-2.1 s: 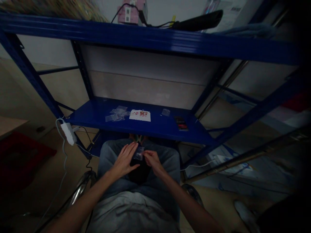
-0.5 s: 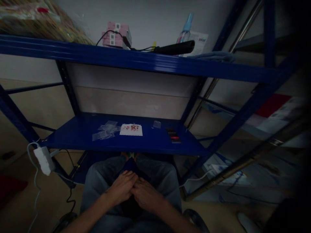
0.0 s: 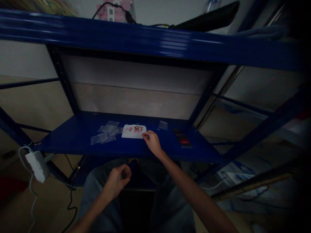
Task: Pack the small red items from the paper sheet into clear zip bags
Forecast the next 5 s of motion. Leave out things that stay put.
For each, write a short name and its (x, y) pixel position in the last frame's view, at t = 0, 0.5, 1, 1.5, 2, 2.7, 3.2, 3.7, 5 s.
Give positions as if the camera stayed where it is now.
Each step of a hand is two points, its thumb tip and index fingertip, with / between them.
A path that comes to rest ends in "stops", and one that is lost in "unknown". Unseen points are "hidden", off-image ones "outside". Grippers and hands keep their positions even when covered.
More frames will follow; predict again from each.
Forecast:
small clear zip bag: (124, 175) (122, 168) (124, 168) (125, 168) (121, 167) (121, 160) (131, 174) (123, 174) (131, 145)
left hand: (129, 174)/(131, 174) (130, 168)/(131, 166) (131, 171)/(131, 168) (134, 165)/(135, 164) (127, 156)/(127, 157) (130, 154)/(131, 153) (143, 174)/(141, 169) (132, 162)/(133, 161) (138, 136)/(138, 136)
right hand: (144, 136)/(142, 136) (143, 131)/(142, 132) (127, 150)/(127, 151) (135, 141)/(133, 142) (143, 126)/(141, 127) (136, 131)/(135, 131) (133, 167)/(131, 166) (148, 134)/(146, 135) (140, 125)/(140, 125)

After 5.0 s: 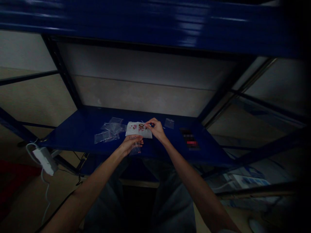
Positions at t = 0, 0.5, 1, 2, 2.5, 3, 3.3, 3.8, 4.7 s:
small clear zip bag: (136, 147) (140, 145) (133, 152) (132, 143) (135, 144) (135, 143) (134, 148) (127, 196) (138, 205)
left hand: (143, 138)/(143, 137) (149, 139)/(149, 138) (137, 140)/(136, 140) (140, 135)/(139, 133) (144, 136)/(144, 135) (134, 132)/(132, 130) (136, 137)/(136, 134) (139, 194)/(140, 185) (144, 221)/(147, 203)
right hand: (145, 125)/(145, 125) (147, 129)/(147, 129) (149, 126)/(148, 126) (146, 123)/(146, 124) (142, 129)/(140, 129) (146, 128)/(145, 127) (145, 127)/(145, 127) (138, 181)/(139, 178) (146, 199)/(143, 200)

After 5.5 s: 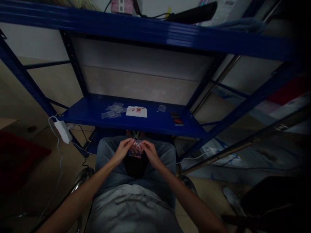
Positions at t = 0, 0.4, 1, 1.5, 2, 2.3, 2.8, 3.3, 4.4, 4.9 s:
small clear zip bag: (136, 150) (137, 151) (137, 153) (138, 157) (142, 150) (157, 124) (154, 118) stops
left hand: (135, 141)/(137, 145) (134, 141)/(136, 148) (137, 144)/(138, 149) (139, 147)/(139, 150) (136, 142)/(139, 145) (133, 141)/(135, 143) (130, 144)/(131, 148) (128, 142)/(129, 145) (126, 140)/(126, 144) (124, 136)/(124, 141)
right hand: (141, 144)/(139, 147) (142, 143)/(140, 147) (140, 145)/(139, 150) (139, 146)/(139, 149) (146, 138)/(145, 141) (159, 116)/(159, 117) (142, 111)/(139, 107) (127, 113)/(122, 109) (126, 118)/(120, 112) (126, 115)/(121, 112)

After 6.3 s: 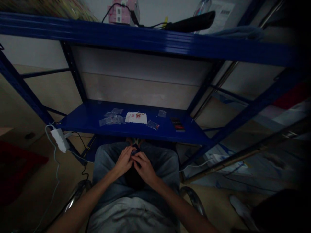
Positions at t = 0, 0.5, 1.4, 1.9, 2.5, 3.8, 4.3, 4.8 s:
left hand: (131, 157)/(138, 150) (134, 160)/(139, 156) (133, 172)/(138, 168) (135, 174)/(140, 169) (133, 147)/(134, 148) (136, 156)/(137, 154) (136, 161)/(138, 159) (135, 150)/(137, 148)
right hand: (136, 161)/(129, 157) (137, 163)/(131, 159) (133, 177)/(129, 174) (133, 178)/(128, 172) (143, 122)/(141, 121) (135, 153)/(134, 154) (135, 158)/(135, 159) (145, 120)/(143, 119)

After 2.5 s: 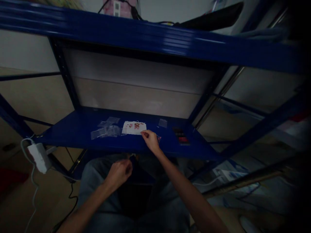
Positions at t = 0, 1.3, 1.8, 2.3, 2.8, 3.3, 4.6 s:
small clear zip bag: hidden (130, 178) (134, 184) (129, 172) (124, 166) (120, 163) (123, 166)
left hand: (130, 168)/(131, 169) (134, 181)/(136, 179) (134, 189)/(137, 186) (132, 173)/(135, 170) (129, 167)/(133, 163) (126, 166)/(128, 160) (132, 160)/(133, 159)
right hand: (143, 134)/(140, 134) (132, 179)/(132, 180) (133, 185)/(132, 187) (145, 132)/(142, 131) (141, 125)/(139, 125) stops

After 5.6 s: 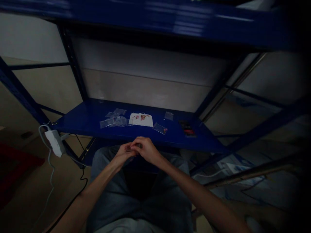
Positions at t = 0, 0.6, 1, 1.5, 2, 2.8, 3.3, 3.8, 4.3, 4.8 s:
small clear zip bag: (130, 152) (131, 158) (135, 157) (134, 158) (136, 177) (146, 162) (149, 157) stops
left hand: (139, 152)/(138, 149) (137, 145)/(141, 145) (139, 149)/(139, 150) (143, 155)/(141, 154) (148, 177)/(146, 171) (150, 176)/(150, 168) (148, 168)/(145, 165) (147, 166)/(148, 166) (146, 163)/(146, 166) (152, 174)/(150, 168)
right hand: (132, 147)/(130, 148) (150, 116)/(148, 115) (149, 115)/(149, 116) (144, 125)/(144, 126) (142, 168)/(142, 168) (153, 162)/(152, 156) (151, 164)/(151, 166) (149, 167)/(149, 165) (150, 166)/(151, 166) (153, 164)/(152, 166)

